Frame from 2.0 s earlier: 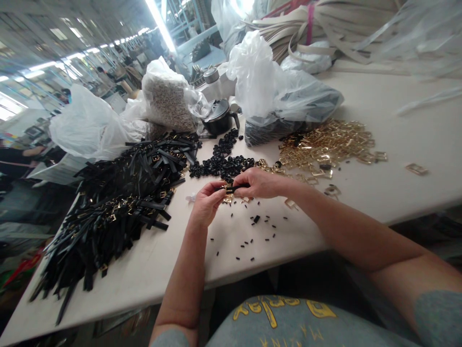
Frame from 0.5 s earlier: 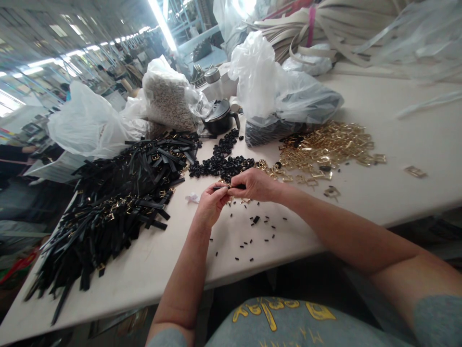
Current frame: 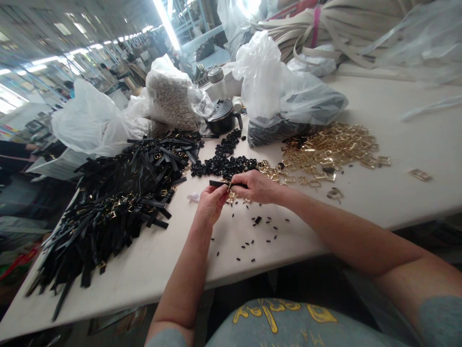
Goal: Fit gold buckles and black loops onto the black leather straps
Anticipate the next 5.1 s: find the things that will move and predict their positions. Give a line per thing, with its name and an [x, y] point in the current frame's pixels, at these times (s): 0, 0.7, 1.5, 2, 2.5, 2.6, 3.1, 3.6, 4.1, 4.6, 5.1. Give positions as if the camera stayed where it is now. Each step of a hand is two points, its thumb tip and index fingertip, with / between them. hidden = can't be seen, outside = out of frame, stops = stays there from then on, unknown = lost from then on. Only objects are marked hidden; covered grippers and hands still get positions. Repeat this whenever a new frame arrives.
black leather strap with gold buckle: [225, 184] [229, 180] [229, 190] [236, 194] [229, 172] [230, 170] [235, 150] [238, 152] [232, 161] [222, 169] [221, 172]
left hand: [228, 185]/[224, 185] [224, 183]/[223, 182] [231, 192]/[227, 185] [237, 195]/[235, 194] [231, 186]/[229, 185] [232, 185]/[231, 185] [221, 181]/[220, 179] [244, 192]/[245, 190] [233, 186]/[226, 183] [221, 180]/[216, 179] [225, 183]/[218, 184]
right hand: [235, 189]/[239, 194] [234, 183]/[242, 189] [236, 191]/[244, 196] [236, 178]/[242, 182] [227, 187]/[230, 187] [227, 184]/[227, 186] [237, 165]/[238, 170] [243, 162]/[246, 169] [237, 171]/[239, 177] [230, 182]/[232, 187] [230, 184]/[232, 190]

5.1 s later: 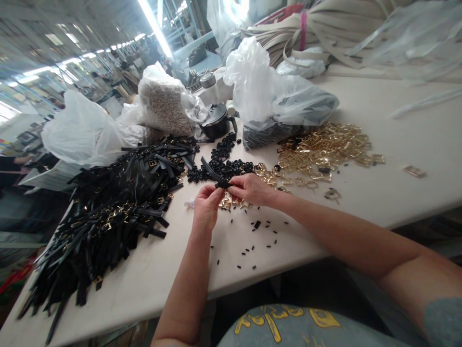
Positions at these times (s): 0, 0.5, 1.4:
black leather strap with gold buckle: [217, 177] [220, 182] [222, 186]
left hand: [221, 189]/[214, 190] [225, 190]/[219, 191] [229, 193]/[228, 189]

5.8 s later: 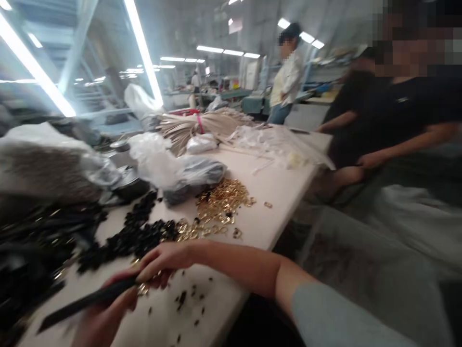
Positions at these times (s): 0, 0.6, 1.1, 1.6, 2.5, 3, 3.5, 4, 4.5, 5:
black leather strap with gold buckle: [97, 298] [116, 279] [120, 266] [116, 262] outside [94, 285] [109, 280] [105, 283] [108, 285] [107, 286]
left hand: [139, 269]/[136, 265] [133, 281]/[131, 268] [132, 262]/[142, 250] [126, 262]/[143, 251] outside [69, 295]/[73, 288] [109, 278]/[111, 275] [115, 280]/[121, 274] [135, 275]/[132, 270] [126, 275]/[129, 268]
right hand: [130, 294]/[134, 290] [140, 275]/[144, 272] [143, 261]/[149, 263] [134, 267]/[143, 259] [146, 252]/[146, 243] [133, 276]/[119, 260] [130, 282]/[129, 278] [137, 280]/[135, 272] [143, 275]/[143, 276] [141, 270]/[145, 271]

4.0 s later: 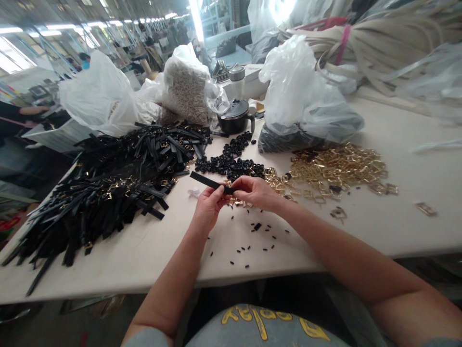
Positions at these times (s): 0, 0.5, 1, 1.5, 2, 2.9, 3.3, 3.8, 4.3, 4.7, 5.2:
left hand: [224, 186]/[224, 185] [234, 191]/[230, 187] [229, 188]/[228, 185] [232, 187]/[229, 187] [236, 191]/[230, 189] [229, 186]/[227, 185] [227, 186]/[225, 187] [224, 184]/[222, 188] [227, 184]/[223, 188] [231, 185]/[228, 187] [230, 186]/[227, 185]
right hand: [233, 195]/[232, 190] [237, 195]/[236, 195] [236, 191]/[238, 193] [239, 193]/[241, 194] [238, 194]/[239, 195] [236, 190]/[233, 189] [238, 189]/[237, 190] [234, 196]/[234, 198] [237, 191]/[238, 194] [236, 188]/[238, 194] [239, 185]/[233, 183]

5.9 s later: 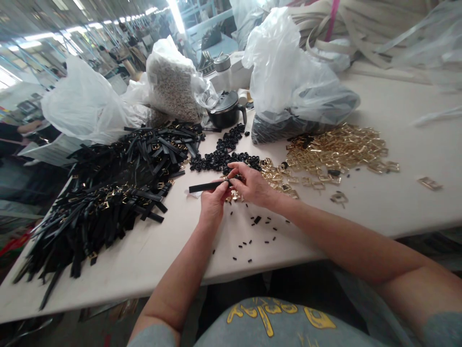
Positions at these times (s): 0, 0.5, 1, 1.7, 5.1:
left hand: [227, 181]/[223, 180] [227, 183]/[222, 181] [230, 185]/[224, 182] [231, 183]/[228, 183] [203, 206]/[193, 190]
right hand: [232, 180]/[227, 169] [234, 177]/[236, 180] [233, 179]/[234, 182] [234, 179]/[236, 183] [356, 123]/[353, 119]

